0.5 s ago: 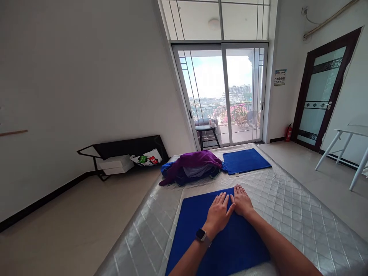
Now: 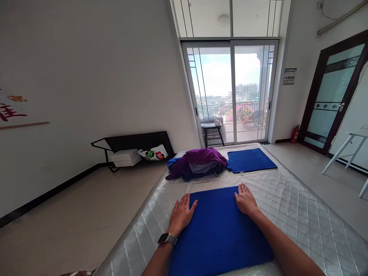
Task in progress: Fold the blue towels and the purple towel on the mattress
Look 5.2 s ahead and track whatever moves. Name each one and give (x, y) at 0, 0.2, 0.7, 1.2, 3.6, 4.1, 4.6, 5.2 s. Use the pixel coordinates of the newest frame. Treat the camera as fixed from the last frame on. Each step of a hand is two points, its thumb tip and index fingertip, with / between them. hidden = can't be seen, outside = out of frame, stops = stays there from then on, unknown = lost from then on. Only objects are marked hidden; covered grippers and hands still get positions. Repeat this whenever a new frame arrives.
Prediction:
blue towel: (219, 228) (219, 228) (219, 228) (219, 228) (218, 228) (219, 228) (240, 226) (258, 176)
left hand: (196, 201)/(191, 193) (196, 202)/(191, 194) (197, 201)/(190, 194) (211, 201)/(206, 191) unknown
right hand: (235, 192)/(239, 183) (235, 192)/(239, 183) (235, 195)/(241, 185) (235, 200)/(240, 189) (268, 250)/(262, 241) (275, 242)/(265, 237) (303, 209)/(291, 202) (285, 142)/(283, 143)

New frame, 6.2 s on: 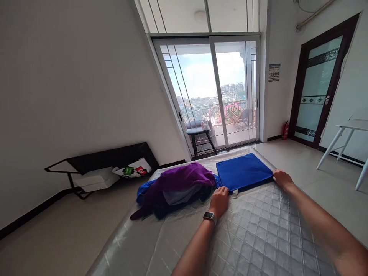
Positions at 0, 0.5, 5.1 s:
purple towel: (177, 180) (177, 180) outside
right hand: (275, 174)/(272, 174) (266, 177)/(262, 177) outside

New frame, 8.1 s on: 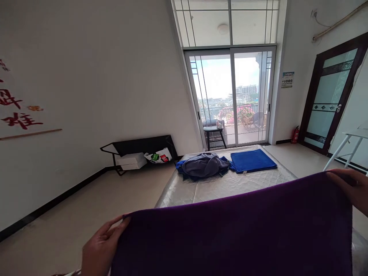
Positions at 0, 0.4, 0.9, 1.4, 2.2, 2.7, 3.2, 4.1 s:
purple towel: (233, 234) (233, 230) (231, 218) stops
left hand: (128, 218)/(128, 216) (169, 205)/(169, 205) (175, 196)/(175, 197) (179, 194)/(180, 194) (186, 201)/(185, 192) stops
right hand: (327, 173)/(328, 172) (276, 176)/(276, 179) (270, 173)/(269, 175) (271, 172)/(269, 170) (262, 182)/(262, 176) (267, 179)/(267, 175) (212, 197)/(213, 188) (269, 180)/(269, 175)

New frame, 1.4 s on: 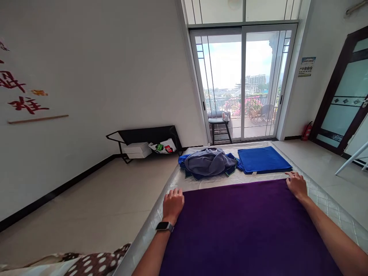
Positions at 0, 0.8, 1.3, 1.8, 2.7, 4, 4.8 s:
left hand: (181, 193)/(182, 193) (189, 200)/(187, 190) (190, 198)/(188, 189) (190, 198)/(188, 188) (190, 197)/(188, 188) (189, 207)/(191, 197) (190, 222)/(191, 207)
right hand: (287, 176)/(283, 172) (274, 185)/(274, 179) (280, 183)/(280, 177) (217, 199)/(218, 189) (283, 184)/(282, 178) (281, 185)/(282, 178) (233, 234)/(232, 212)

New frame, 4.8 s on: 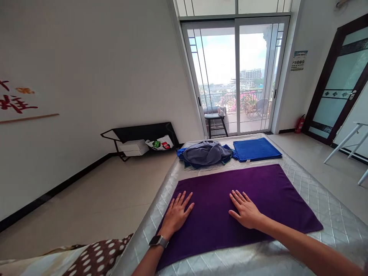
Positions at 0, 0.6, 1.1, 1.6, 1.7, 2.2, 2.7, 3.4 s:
left hand: (191, 204)/(191, 193) (187, 205)/(188, 195) (179, 233)/(178, 217) (172, 231)/(175, 221) (175, 213)/(175, 203) (176, 204)/(182, 199) (307, 235)/(295, 226) (313, 239)/(308, 234)
right hand: (229, 210)/(228, 194) (295, 201)/(294, 190) (283, 212)/(279, 197) (278, 169)/(275, 167) (275, 166)/(272, 164) stops

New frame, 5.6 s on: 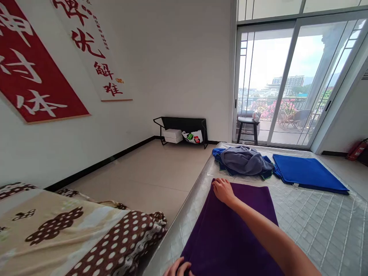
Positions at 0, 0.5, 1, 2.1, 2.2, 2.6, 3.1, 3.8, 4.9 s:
purple towel: (236, 229) (235, 228) (235, 228) (237, 227) (237, 226) (232, 223) (236, 226) (258, 236) (262, 235)
right hand: (214, 185)/(211, 183) (227, 192)/(227, 183) (254, 191)/(255, 182) (266, 187)/(267, 188) (267, 187)/(268, 188) (267, 185)/(268, 185) (270, 186)/(271, 185) (291, 191)/(288, 188) (278, 198)/(281, 190)

